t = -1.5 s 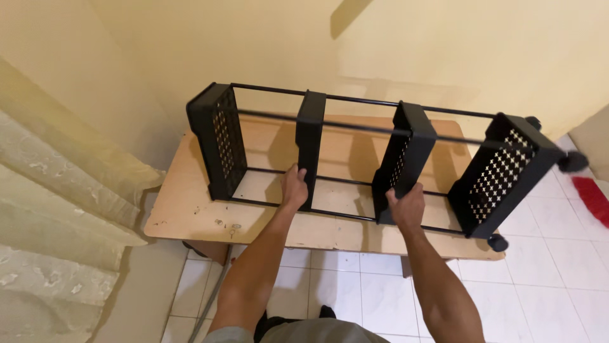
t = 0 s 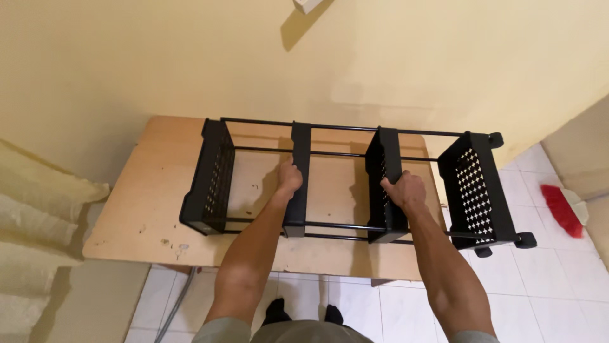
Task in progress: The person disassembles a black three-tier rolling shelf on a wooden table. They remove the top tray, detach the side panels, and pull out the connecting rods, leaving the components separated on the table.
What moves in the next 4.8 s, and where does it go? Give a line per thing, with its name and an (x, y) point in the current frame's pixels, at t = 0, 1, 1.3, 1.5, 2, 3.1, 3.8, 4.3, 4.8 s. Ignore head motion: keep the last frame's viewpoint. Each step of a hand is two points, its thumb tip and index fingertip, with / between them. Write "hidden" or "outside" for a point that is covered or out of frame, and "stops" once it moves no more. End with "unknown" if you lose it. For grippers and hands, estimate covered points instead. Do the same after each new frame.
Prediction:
black rolling shelf frame: (352, 186) (363, 183) (360, 182) (360, 182) (360, 182) (346, 172) (349, 176) (349, 180) (349, 184)
black connecting rod: (252, 232) (265, 240) (258, 242) stops
left hand: (294, 171)/(296, 156) (303, 173)/(297, 157) (304, 174)/(297, 165) (294, 190)/(288, 181) (197, 267)/(193, 265) (183, 251)/(174, 249) (176, 234)/(172, 234) (168, 231)/(175, 237) (164, 230)/(173, 237)
right hand: (383, 181)/(403, 182) (392, 177)/(412, 172) (383, 174)/(400, 153) (348, 175)/(355, 158) (243, 232)/(244, 228) (209, 243)/(208, 237) (197, 247)/(205, 241) (189, 254)/(206, 248) (194, 254)/(207, 246)

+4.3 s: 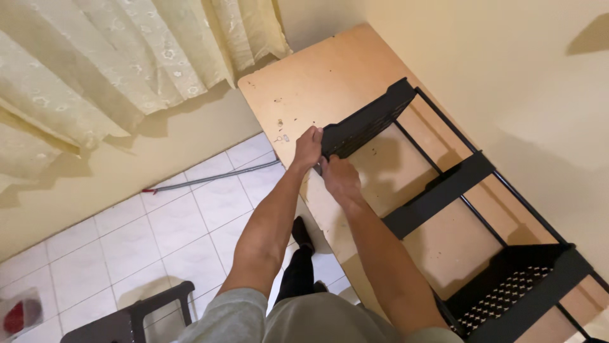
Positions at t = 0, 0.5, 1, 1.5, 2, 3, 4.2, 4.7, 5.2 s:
black rolling shelf frame: (476, 238) (471, 240) (475, 243) (474, 242) (475, 245) (477, 243) (474, 243) (476, 242) (469, 250)
left hand: (321, 128)/(319, 137) (322, 125)/(319, 136) (327, 127)/(320, 142) (326, 123)/(319, 139) (326, 124)/(318, 141) (326, 122)/(319, 138) (327, 154)/(318, 130) (327, 150)/(317, 128) (326, 124)/(324, 126)
right hand: (322, 158)/(333, 166) (322, 161)/(333, 165) (324, 161)/(329, 160) (324, 162)/(331, 162) (319, 161)/(330, 162) (319, 159)/(331, 163) (324, 165)/(327, 163) (323, 165)/(329, 165) (325, 158)/(327, 151)

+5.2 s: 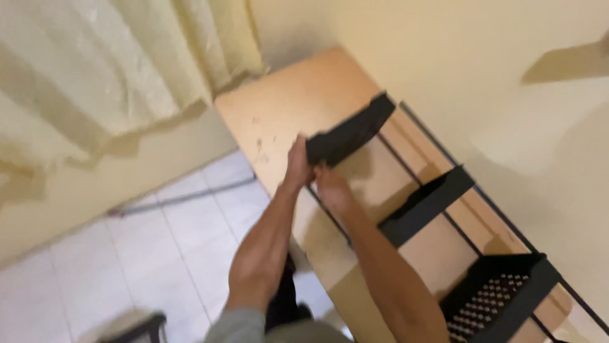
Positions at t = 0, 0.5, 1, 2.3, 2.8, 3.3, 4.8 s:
black rolling shelf frame: (463, 250) (464, 238) (464, 248) (479, 264) (481, 279) (512, 278) (520, 302)
black perforated tray: (349, 133) (344, 128) (346, 135) (364, 140) (357, 139) (376, 135) (377, 150)
black connecting rod: (328, 212) (328, 212) (328, 212) (354, 218) (357, 209) (388, 187) (403, 197)
left hand: (314, 136)/(312, 137) (315, 158)/(300, 142) (322, 167)/(300, 137) (338, 182)/(325, 164) (343, 144)/(333, 111) (383, 124)/(376, 96) (358, 119)/(350, 138)
right hand: (315, 170)/(317, 163) (315, 169)/(319, 169) (339, 184)/(352, 172) (437, 277)/(447, 275) (501, 249)/(511, 244) (542, 223)/(543, 221) (365, 165)/(367, 162)

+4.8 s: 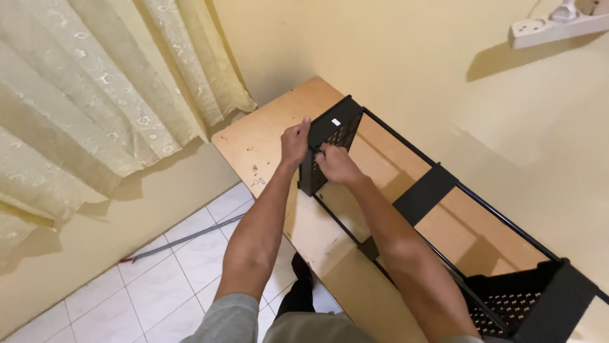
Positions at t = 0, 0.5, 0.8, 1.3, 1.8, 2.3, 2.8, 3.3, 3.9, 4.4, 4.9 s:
black rolling shelf frame: (462, 252) (463, 252) (461, 254) (463, 251) (478, 239) (479, 243) (474, 242) (464, 235) (455, 224) stops
black perforated tray: (329, 143) (330, 140) (331, 140) (331, 140) (275, 103) (296, 135) (289, 149) (280, 144) (276, 163) (283, 197) (274, 249)
black connecting rod: (357, 181) (353, 176) (349, 180) (351, 176) (369, 163) (366, 170) (362, 169) (358, 158) (352, 137) stops
left hand: (307, 119)/(306, 137) (305, 116)/(304, 133) (305, 116)/(304, 132) (305, 120)/(303, 134) (241, 90)/(243, 103) (269, 108)/(270, 129) (261, 125)/(261, 143) (261, 127)/(259, 140) (272, 135)/(270, 139) (287, 165)/(280, 152) (212, 278)/(197, 261)
right hand: (316, 154)/(320, 153) (311, 151)/(322, 154) (311, 155)/(320, 155) (313, 152)/(323, 158) (335, 146)/(348, 152) (329, 147)/(341, 153) (325, 146)/(336, 151) (323, 136)/(337, 132) (294, 183)/(301, 167) (295, 231)/(312, 206) (289, 276)/(294, 265)

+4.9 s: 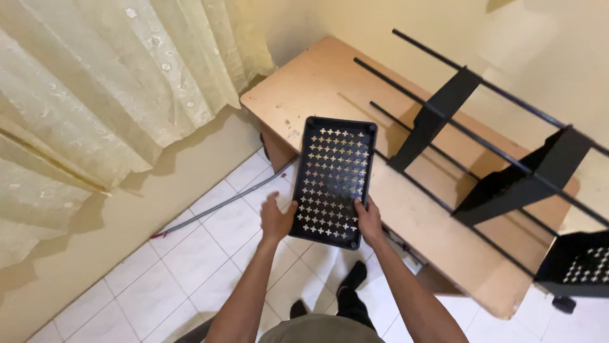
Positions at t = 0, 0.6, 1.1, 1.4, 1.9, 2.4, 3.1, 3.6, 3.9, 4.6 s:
black perforated tray: (334, 182) (302, 190) (287, 144) (281, 120) (290, 99) (298, 92) (305, 85) stops
left hand: (295, 201)/(278, 190) (255, 213)/(260, 209) (239, 151)/(242, 148) (232, 121)/(235, 121) (243, 95)/(244, 91) (250, 87)/(252, 81) (261, 83)/(263, 77) (258, 77)/(256, 65) (255, 91)/(255, 86) (287, 145)/(289, 149)
right hand: (356, 198)/(357, 191) (310, 231)/(318, 218) (291, 168)/(299, 158) (279, 139)/(286, 133) (268, 117)/(290, 102) (274, 108)/(292, 100) (279, 94)/(292, 86) (288, 108)/(303, 108) (287, 133)/(288, 137) (298, 200)/(302, 202)

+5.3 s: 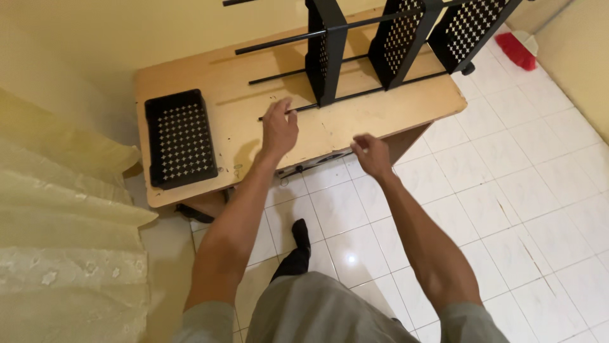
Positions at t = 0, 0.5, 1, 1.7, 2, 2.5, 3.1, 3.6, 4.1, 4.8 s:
black rolling shelf frame: (366, 46) (366, 46) (367, 30) (365, 31) (366, 33) (364, 30) (366, 31) stops
left hand: (293, 112)/(290, 101) (299, 34)/(307, 15) (317, 29)/(312, 24) (318, 30)/(314, 23) (312, 27)/(318, 9) (318, 22)/(315, 18) (304, 23)/(310, 17) (311, 19)/(308, 12) (309, 19)/(306, 15) (293, 18)/(301, 9)
right hand: (353, 144)/(357, 138) (336, 52)/(346, 12) (327, 41)/outside (327, 38)/outside (328, 38)/outside stops

